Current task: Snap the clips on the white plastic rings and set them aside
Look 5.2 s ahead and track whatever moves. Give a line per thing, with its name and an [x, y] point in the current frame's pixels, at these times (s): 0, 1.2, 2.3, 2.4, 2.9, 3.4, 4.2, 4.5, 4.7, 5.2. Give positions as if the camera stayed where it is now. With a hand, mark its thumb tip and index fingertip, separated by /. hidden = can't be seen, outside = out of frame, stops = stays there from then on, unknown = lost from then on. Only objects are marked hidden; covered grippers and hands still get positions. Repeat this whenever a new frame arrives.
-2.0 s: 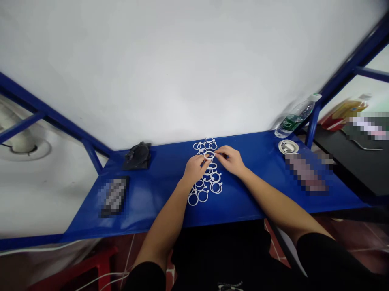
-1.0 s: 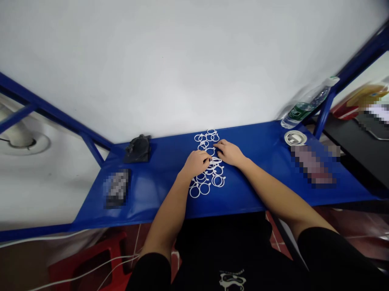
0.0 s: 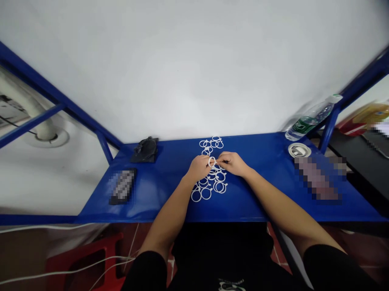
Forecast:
white plastic ring: [208, 150] [208, 150] [206, 152] [204, 154] [216, 157] [215, 154] hidden hidden hidden hidden
white plastic ring: [219, 145] [219, 145] [219, 145] [219, 145] [219, 145] [219, 145] [219, 145] [223, 148] [220, 153] [218, 157]
left hand: [213, 162]/[214, 165] [216, 163]/[216, 158] [205, 158]/[206, 156] [206, 157]/[206, 156] [214, 157]/[218, 157] [215, 157]/[216, 157] [219, 163]/[219, 162] [218, 163]/[219, 162] [217, 162]/[217, 161] [214, 160]/[215, 158]
right hand: [216, 163]/[215, 165] [221, 154]/[218, 153] [222, 153]/[219, 153] [221, 154]/[218, 154] [218, 157]/[214, 155] [218, 158]/[214, 158] [223, 151]/[221, 144] [219, 156]/[219, 151] [220, 156]/[219, 153] [218, 159]/[218, 158]

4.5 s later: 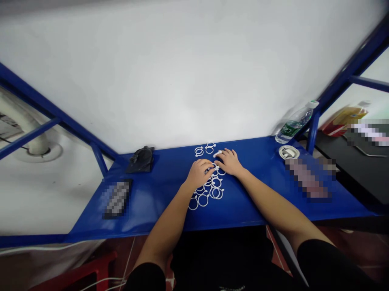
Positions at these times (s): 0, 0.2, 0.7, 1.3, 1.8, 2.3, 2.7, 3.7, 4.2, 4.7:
white plastic ring: [218, 154] [215, 158] [213, 162] [208, 161] [210, 163] [210, 162] [211, 165] hidden hidden hidden
white plastic ring: hidden hidden hidden hidden [199, 151] [199, 151] [199, 151] [200, 155] [214, 158] [215, 162]
left hand: [214, 168]/[215, 167] [213, 168]/[213, 166] [210, 165]/[210, 163] [205, 160]/[206, 154] [210, 163]/[212, 163] [210, 162]/[212, 162] [211, 163]/[211, 165] [201, 160]/[203, 159] [210, 163]/[211, 161] [210, 166]/[212, 166]
right hand: [215, 161]/[215, 156] [216, 161]/[215, 158] [214, 165]/[214, 163] [212, 165]/[210, 166] [213, 163]/[212, 163] [213, 164]/[210, 163] [213, 162]/[211, 164] [214, 162]/[211, 161] [212, 165]/[210, 164] [211, 167]/[214, 164]

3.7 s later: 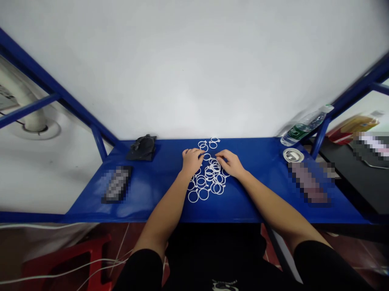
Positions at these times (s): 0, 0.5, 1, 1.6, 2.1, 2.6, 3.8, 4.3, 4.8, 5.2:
white plastic ring: [204, 149] [218, 153] [219, 157] [217, 159] [217, 163] hidden hidden hidden hidden hidden
white plastic ring: [202, 145] [202, 145] [202, 145] [202, 145] [202, 145] [213, 147] [218, 156] [218, 161] stops
white plastic ring: hidden [215, 139] [215, 139] [215, 139] [215, 139] [219, 142] [240, 149] stops
left hand: [203, 154]/[206, 153] [213, 158]/[215, 156] [213, 161]/[216, 162] [218, 164]/[217, 164] [212, 161]/[210, 165] [211, 160]/[211, 165] [213, 158]/[216, 153] [217, 160]/[218, 156] [217, 161]/[218, 159] [214, 161]/[217, 161]
right hand: [218, 158]/[215, 156] [216, 160]/[214, 159] [215, 162]/[217, 159] [217, 164]/[217, 163] [215, 148]/[213, 144] [215, 150]/[210, 147] [223, 159]/[218, 152] [221, 162]/[217, 160] stops

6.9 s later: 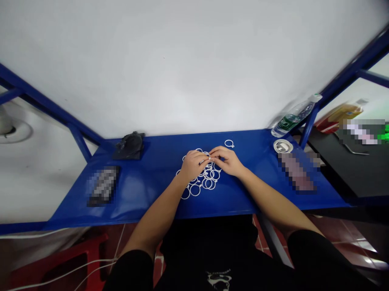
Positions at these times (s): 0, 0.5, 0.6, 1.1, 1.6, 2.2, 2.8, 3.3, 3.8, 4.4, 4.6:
white plastic ring: [229, 143] [230, 144] [230, 144] [215, 145] [207, 156] hidden hidden hidden hidden hidden hidden
pile of white plastic rings: [201, 175] [201, 175] [201, 175] [201, 175] [201, 175] [203, 172] [207, 165] [211, 157] [211, 157] [208, 154] [207, 152]
left hand: [211, 159]/[210, 160] [210, 164]/[206, 155] [211, 165]/[208, 153] [210, 159]/[210, 154] [208, 157]/[208, 160] [201, 194]/[195, 161] [207, 179]/[202, 154] [208, 162]/[204, 148] [212, 183]/[208, 151] [212, 174]/[208, 149] [210, 171]/[202, 146]
right hand: [212, 159]/[209, 159] [221, 148]/[216, 144] [227, 144]/[224, 139] [220, 146]/[219, 147] [211, 157]/[209, 159] [206, 172]/[203, 151] [208, 182]/[200, 154] [211, 168]/[209, 144] [214, 177]/[209, 148] [212, 175]/[208, 147] [210, 171]/[208, 144]

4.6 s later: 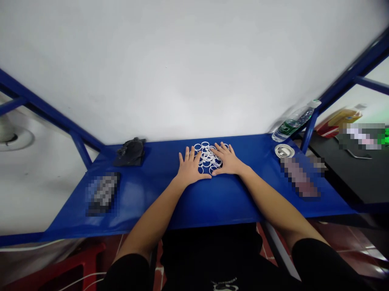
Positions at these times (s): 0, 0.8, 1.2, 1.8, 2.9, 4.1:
white plastic ring: hidden hidden hidden [194, 161] [214, 161] [217, 163]
left hand: [212, 177]/[203, 151] [203, 171]/[198, 151] [201, 166]/[197, 152] [195, 160]/[195, 159] [211, 158]/[213, 160] [215, 166]/[215, 168]
right hand: [212, 177]/[209, 150] [215, 159]/[214, 146] [213, 161]/[213, 150] [213, 159]/[212, 151] [215, 163]/[212, 157] [219, 166]/[214, 168]

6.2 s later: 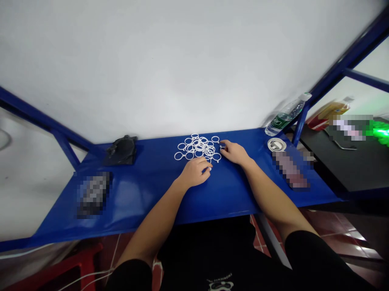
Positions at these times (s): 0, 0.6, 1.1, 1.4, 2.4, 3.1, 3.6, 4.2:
white plastic ring: [210, 168] [218, 176] stops
white plastic ring: [222, 147] hidden hidden hidden [228, 150] [230, 159] [231, 171] [228, 175]
left hand: [208, 167]/[212, 168] [212, 169]/[214, 170] [209, 168]/[210, 165] [209, 167]/[207, 163] [200, 157]/[204, 155] [197, 160]/[201, 165] [197, 160]/[204, 160] [222, 179]/[223, 173]
right hand: [222, 150]/[220, 143] [225, 147]/[223, 145] [224, 146]/[220, 144] [225, 146]/[219, 143] [225, 152]/[220, 145] [227, 159]/[225, 154] [223, 168]/[224, 165] [221, 160]/[214, 158]

